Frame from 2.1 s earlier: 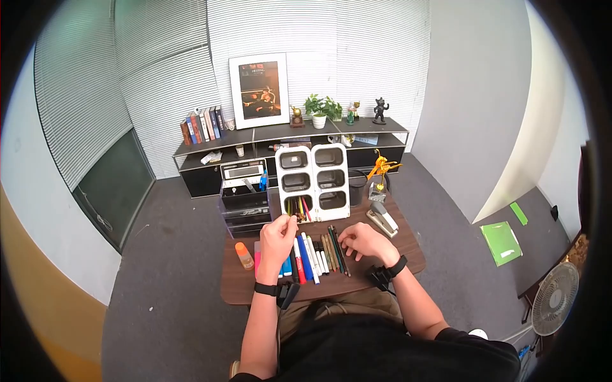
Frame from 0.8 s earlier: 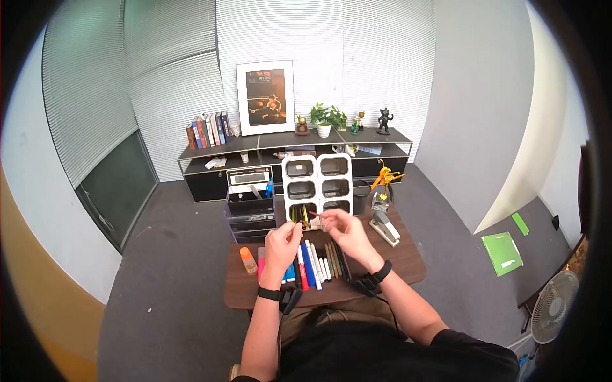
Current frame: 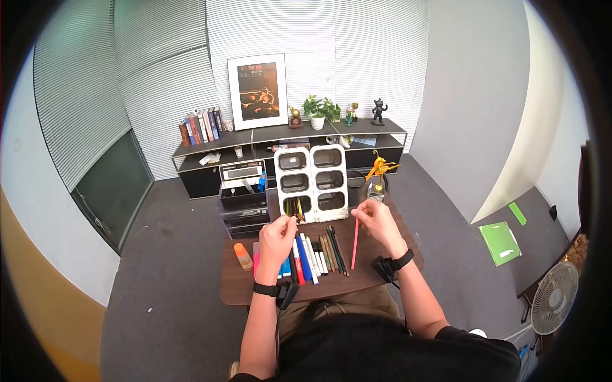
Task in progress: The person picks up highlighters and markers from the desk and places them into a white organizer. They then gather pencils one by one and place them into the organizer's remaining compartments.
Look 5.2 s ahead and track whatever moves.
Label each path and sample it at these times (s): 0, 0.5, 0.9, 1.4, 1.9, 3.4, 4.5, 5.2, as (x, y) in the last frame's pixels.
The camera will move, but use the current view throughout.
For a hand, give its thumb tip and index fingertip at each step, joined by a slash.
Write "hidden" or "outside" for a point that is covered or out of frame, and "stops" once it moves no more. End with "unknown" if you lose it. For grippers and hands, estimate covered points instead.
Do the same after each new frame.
pink pencil: (355, 243) (351, 252) (345, 252) (343, 251) hidden (338, 255) stops
black pencil: hidden hidden hidden hidden hidden (332, 208) (345, 248) hidden
right hand: (354, 210)/(360, 215) (345, 226)/(351, 228) (341, 238)/(344, 243) (339, 236)/(341, 237) (315, 237)/(305, 222) (352, 203)/(350, 188) (344, 238)/(341, 237) (322, 238)/(311, 228)

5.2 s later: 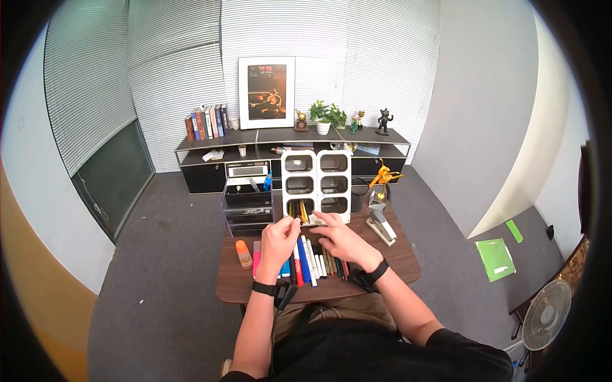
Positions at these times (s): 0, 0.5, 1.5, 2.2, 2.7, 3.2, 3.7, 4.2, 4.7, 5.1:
blue pencil: (310, 225) (318, 211) (347, 253) stops
yellow pencil: hidden hidden hidden hidden (309, 219) (334, 212) (358, 222) (366, 248) (355, 252) (350, 254)
right hand: (323, 242)/(313, 231) (329, 224)/(321, 208) (354, 238)/(350, 230) (319, 234)/(312, 214) (318, 231)/(309, 217) (355, 211)/(351, 205) (365, 220)/(366, 217) (363, 257)/(365, 246) (354, 252)/(350, 233) (350, 251)/(345, 237)

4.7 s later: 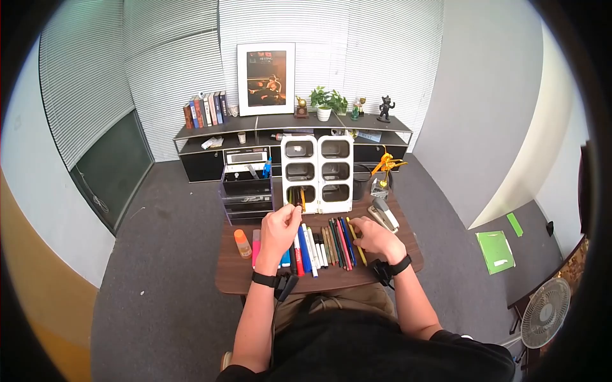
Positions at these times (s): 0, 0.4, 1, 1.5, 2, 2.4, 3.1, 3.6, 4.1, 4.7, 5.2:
golden yellow pencil: hidden hidden (302, 199) (318, 203) (360, 222) (360, 242) (354, 240) stops
orange pencil: hidden hidden hidden hidden (306, 199) (306, 200) (305, 200) (305, 200) (305, 199) (304, 200) (343, 213)
right hand: (356, 241)/(351, 222) (352, 240)/(347, 225) (309, 215)/(301, 198) (331, 213)/(317, 206) (364, 235)/(360, 233) (366, 254)/(368, 250) (359, 243)/(353, 235) (357, 247)/(350, 234) (355, 244)/(352, 233) (314, 219)/(304, 203) (360, 194)/(358, 193)

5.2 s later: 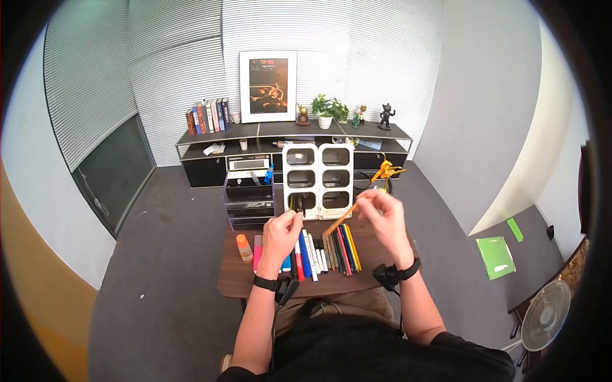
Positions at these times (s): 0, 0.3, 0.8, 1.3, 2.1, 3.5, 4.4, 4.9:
orange pencil: (342, 219) (373, 223) (367, 252) (359, 250) stops
dark brown pencil: hidden hidden hidden hidden hidden (373, 221) (360, 247) (360, 246)
right hand: (360, 200)/(358, 199) (374, 193)/(377, 200) (359, 227)/(363, 226) (358, 241)/(362, 240) (354, 235)/(357, 241) (377, 193)/(376, 195) (357, 227)/(357, 224) (356, 224)/(356, 223)

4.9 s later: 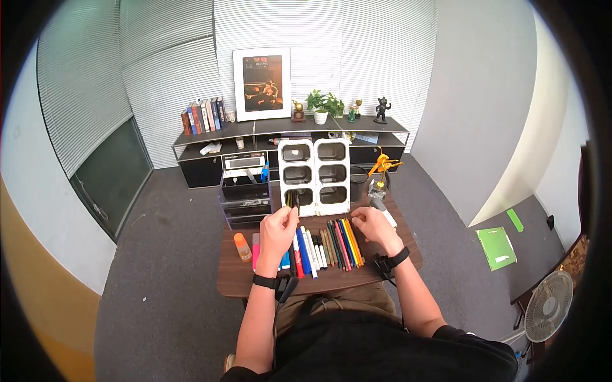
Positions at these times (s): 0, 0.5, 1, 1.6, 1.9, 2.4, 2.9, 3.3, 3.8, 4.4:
dark olive pencil: hidden hidden (300, 205) (320, 208) (348, 219) (365, 239) stops
right hand: (355, 219)/(354, 218) (320, 220)/(314, 202) (307, 214)/(297, 204) (327, 214)/(323, 215) (361, 238)/(357, 223) (370, 253)/(371, 242) (363, 246)/(364, 241) (380, 217)/(383, 211) (389, 217)/(396, 214) (396, 209)/(403, 209)

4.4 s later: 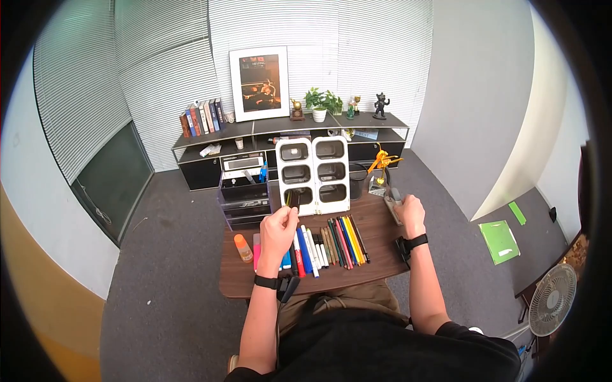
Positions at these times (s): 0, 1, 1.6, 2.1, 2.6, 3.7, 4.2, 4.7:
gray pencil: hidden hidden hidden hidden (305, 214) (391, 211) (369, 234) (363, 238)
left hand: (295, 209)/(291, 221) (295, 209)/(291, 221) (292, 207)/(290, 221) (288, 206)/(287, 219) stops
right hand: (396, 206)/(404, 205) (404, 177)/(409, 176) (377, 203)/(369, 213) (314, 221)/(306, 199) (306, 217)/(299, 204) (398, 217)/(392, 211) (385, 241)/(381, 236) (367, 237)/(363, 229)

